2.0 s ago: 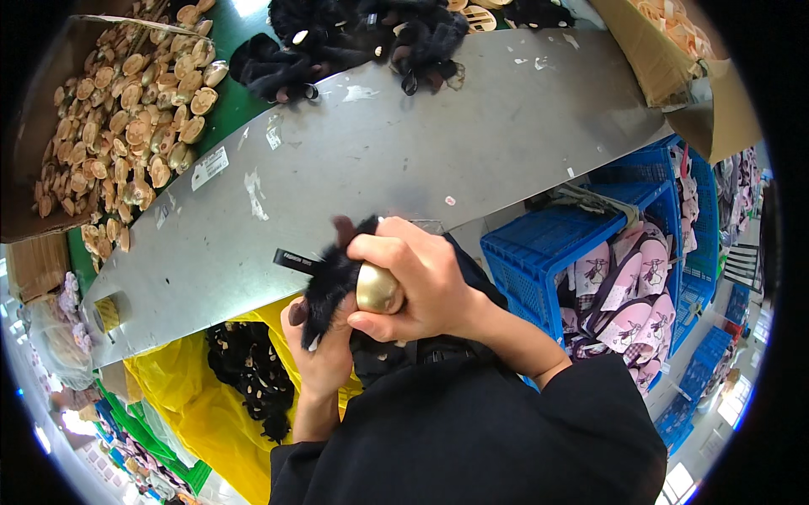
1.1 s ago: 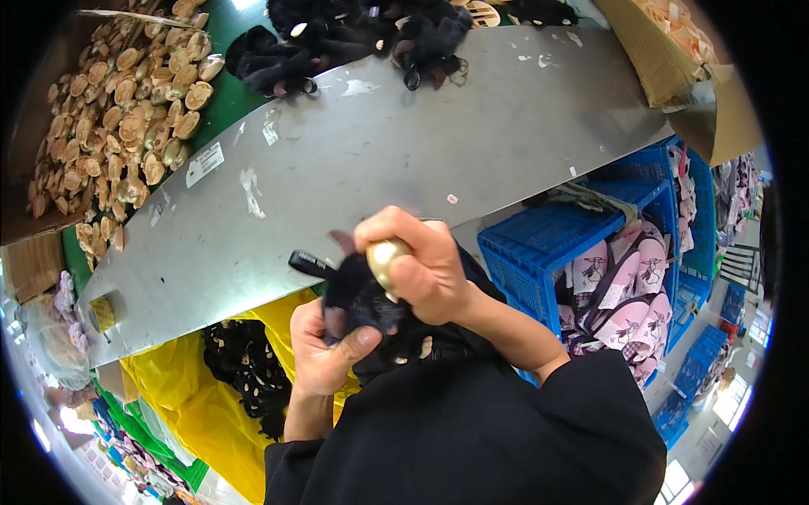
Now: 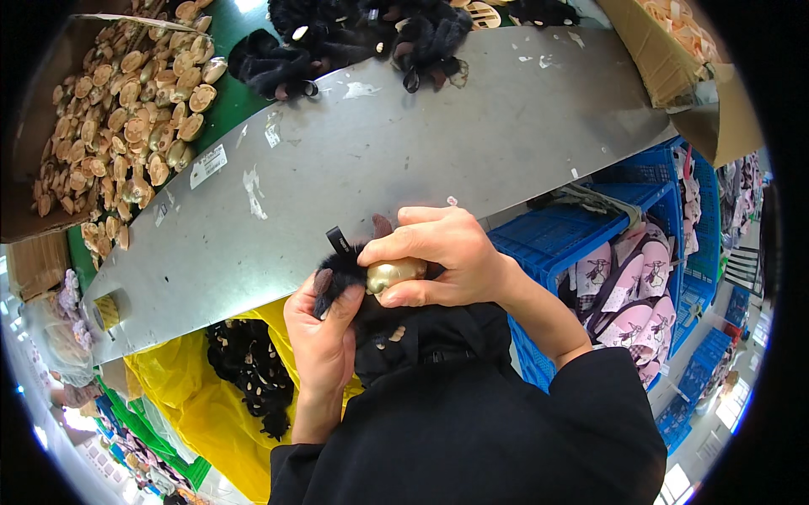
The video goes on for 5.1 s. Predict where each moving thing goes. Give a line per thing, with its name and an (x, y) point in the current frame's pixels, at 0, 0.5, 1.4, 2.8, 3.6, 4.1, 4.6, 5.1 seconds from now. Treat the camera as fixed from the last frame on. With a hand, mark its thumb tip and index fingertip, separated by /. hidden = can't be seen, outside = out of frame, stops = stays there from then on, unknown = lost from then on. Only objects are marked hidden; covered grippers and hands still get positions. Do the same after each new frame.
black plush toy with horns: (344, 275) (341, 279) (350, 304) (383, 392) (325, 326) (372, 274) (372, 305) (357, 272)
gold plastic face piece: (394, 275) (368, 264) (385, 311) hidden hidden hidden hidden hidden
left hand: (356, 284)/(354, 260) (364, 285)/(344, 285) (369, 317)/(345, 307) (390, 404)/(359, 377) (357, 335)/(306, 314) (385, 319)/(329, 228) (356, 280)/(347, 249) (369, 289)/(328, 227)
right hand: (380, 301)/(369, 255) (359, 274)/(354, 236) (403, 313)/(366, 291) (406, 398)/(408, 392) (358, 358)/(359, 334) (409, 288)/(407, 298) (396, 304)/(396, 305) (388, 297)/(378, 289)

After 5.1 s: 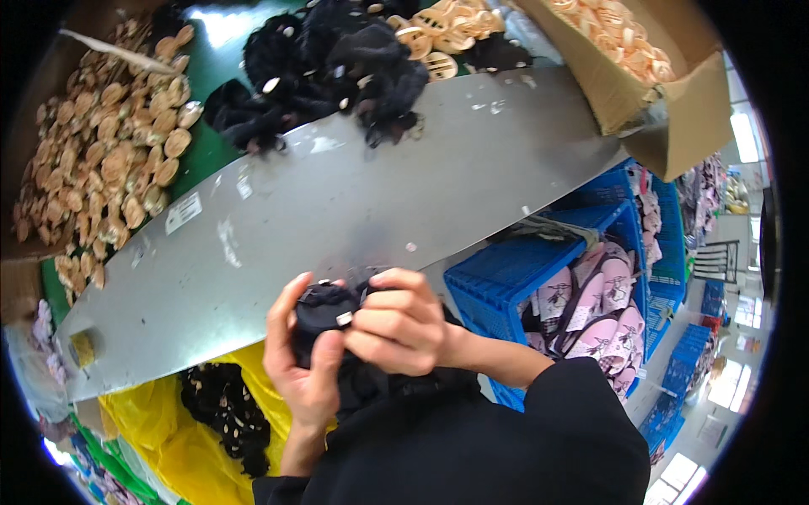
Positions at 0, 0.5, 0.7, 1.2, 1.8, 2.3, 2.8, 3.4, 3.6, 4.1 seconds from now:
black plush toy with horns: (329, 316) (310, 310) (299, 312) (324, 321) (319, 342) (285, 320) (281, 306) (299, 297) (306, 288) hidden
peach plastic backing ring: hidden hidden hidden (366, 219) (344, 337) (312, 335) (312, 314) (318, 312) hidden hidden
left hand: (341, 331)/(301, 276) (313, 319)/(292, 302) (297, 318)/(282, 302) (307, 335)/(313, 296) (371, 334)/(330, 313) (301, 320)/(253, 295) (285, 322)/(286, 321) (319, 302)/(306, 312) (325, 308)/(312, 321) (181, 433)/(161, 422)
right hand: (358, 337)/(349, 330) (443, 87)/(454, 70) (429, 69)/(449, 53) (390, 247)/(348, 180) (331, 359)/(319, 310) (288, 306)/(311, 299) (288, 316)/(343, 311) (310, 268)/(307, 268) (313, 233)/(314, 236) (358, 238)/(357, 232)

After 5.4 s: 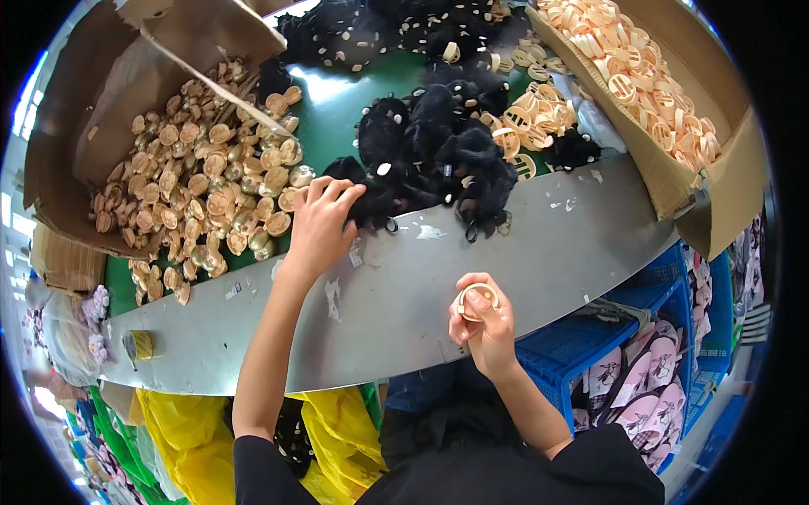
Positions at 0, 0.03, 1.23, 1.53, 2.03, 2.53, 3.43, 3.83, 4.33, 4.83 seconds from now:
black plush toy with horns: (360, 196) (363, 196) (386, 359) (385, 369) (388, 375) (395, 393) (372, 373) (378, 374) (395, 370) (382, 371)
gold plastic face piece: (478, 303) (480, 304) (441, 344) (438, 342) (439, 344) (441, 359) (458, 375) (439, 370) (429, 357) (429, 376)
left hand: (352, 224)/(361, 195) (353, 221)/(363, 196) (341, 359)/(365, 331) (327, 356)/(361, 325) (326, 361)/(354, 335) (360, 392)/(369, 363) (384, 371)/(368, 338) (389, 373)/(381, 339) (410, 382)/(396, 345) (395, 381)/(381, 349)
right hand: (476, 288)/(465, 283) (477, 289)/(465, 285) (405, 349)/(421, 351) (404, 352)/(412, 355) (407, 358)/(414, 363) (413, 366)/(416, 368) (458, 367)/(429, 351) (431, 367)/(420, 346) (409, 363)/(425, 335) (404, 390)/(394, 344)

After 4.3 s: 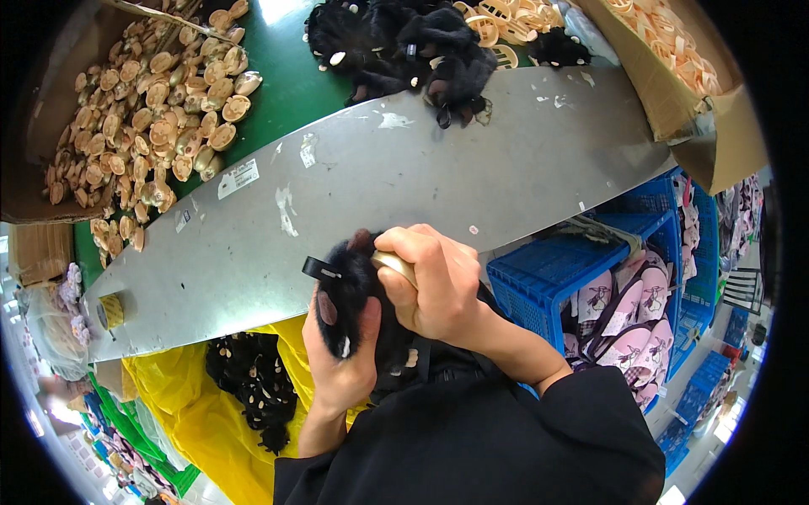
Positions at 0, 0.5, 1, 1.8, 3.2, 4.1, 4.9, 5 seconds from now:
black plush toy with horns: (350, 290) (334, 291) (355, 287) (396, 293) (367, 260) (374, 267) (382, 285) (385, 289)
gold plastic face piece: (394, 269) (396, 295) (398, 319) (441, 247) (437, 280) (433, 282) (417, 299) (419, 303)
left hand: (375, 305)/(355, 258) (359, 304)/(338, 265) (382, 298)/(367, 257) (349, 284)/(379, 252) (376, 288)/(373, 263) (390, 282)/(385, 263) (409, 312)/(377, 289) (410, 317)/(378, 295)
right hand: (368, 279)/(386, 240) (368, 316)/(346, 254) (384, 352)/(374, 287) (428, 261)/(415, 246) (425, 312)/(425, 243) (410, 301)/(425, 243) (426, 317)/(393, 235) (432, 311)/(384, 257)

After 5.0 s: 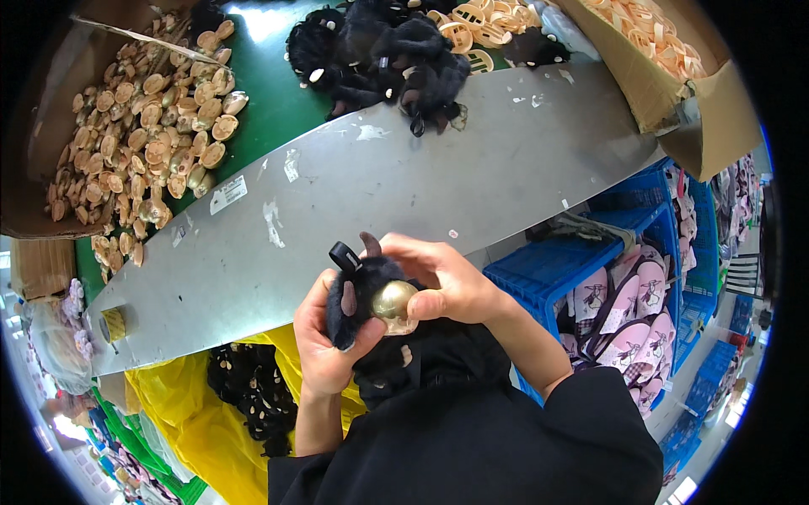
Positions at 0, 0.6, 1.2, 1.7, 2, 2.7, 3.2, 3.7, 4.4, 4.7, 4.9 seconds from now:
black plush toy with horns: (363, 293) (391, 329) (382, 351) (383, 367) (395, 360) (386, 362) (372, 368) (383, 354) (378, 359) stops
left hand: (387, 319)/(357, 299) (385, 351)/(355, 324) (378, 342)/(354, 324) (369, 353)/(355, 377) (382, 360)/(384, 373) (371, 366)/(374, 381) (357, 367)/(366, 387) (368, 357)/(373, 369) (367, 358)/(364, 361) (358, 350)/(321, 345) (365, 333)/(341, 343)
right hand: (405, 312)/(363, 264) (391, 340)/(411, 317) (400, 349)/(400, 344) (388, 352)/(370, 322) (387, 347)/(391, 318) (379, 352)/(379, 329) (371, 362)/(350, 331) (370, 339)/(368, 315) (366, 348)/(360, 322) (378, 355)/(356, 340) (380, 356)/(367, 341)

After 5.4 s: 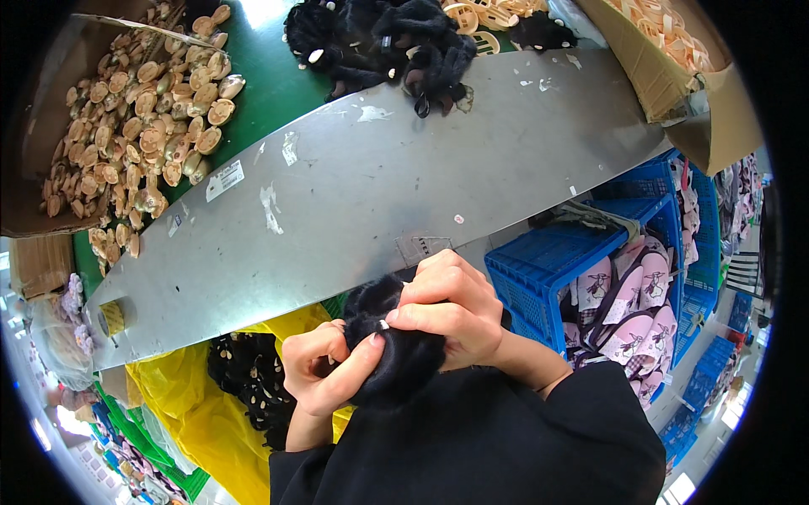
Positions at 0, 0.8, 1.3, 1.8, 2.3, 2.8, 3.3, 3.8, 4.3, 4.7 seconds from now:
black plush toy with horns: (392, 347) (373, 340) (382, 340) (338, 330) (384, 274) (384, 263) (396, 273) (367, 270) (344, 280) (383, 270)
peach plastic backing ring: hidden hidden hidden hidden hidden hidden hidden hidden (476, 12) (423, 169)
left hand: (385, 349)/(378, 348) (361, 322)/(342, 307) (378, 328)/(362, 316) (381, 360)/(292, 295) (374, 294)/(354, 208) (398, 279)/(375, 230) (403, 280)/(383, 253) (368, 289)/(342, 261) (344, 297)/(320, 275) (390, 288)/(365, 259)
right hand: (380, 338)/(392, 316) (387, 327)/(382, 312) (381, 330)/(383, 304) (404, 352)/(385, 312) (395, 290)/(381, 242) (407, 272)/(391, 243) (396, 303)/(399, 236) (485, 25)/(488, 12) (482, 13)/(488, 9) (426, 175)/(426, 162)

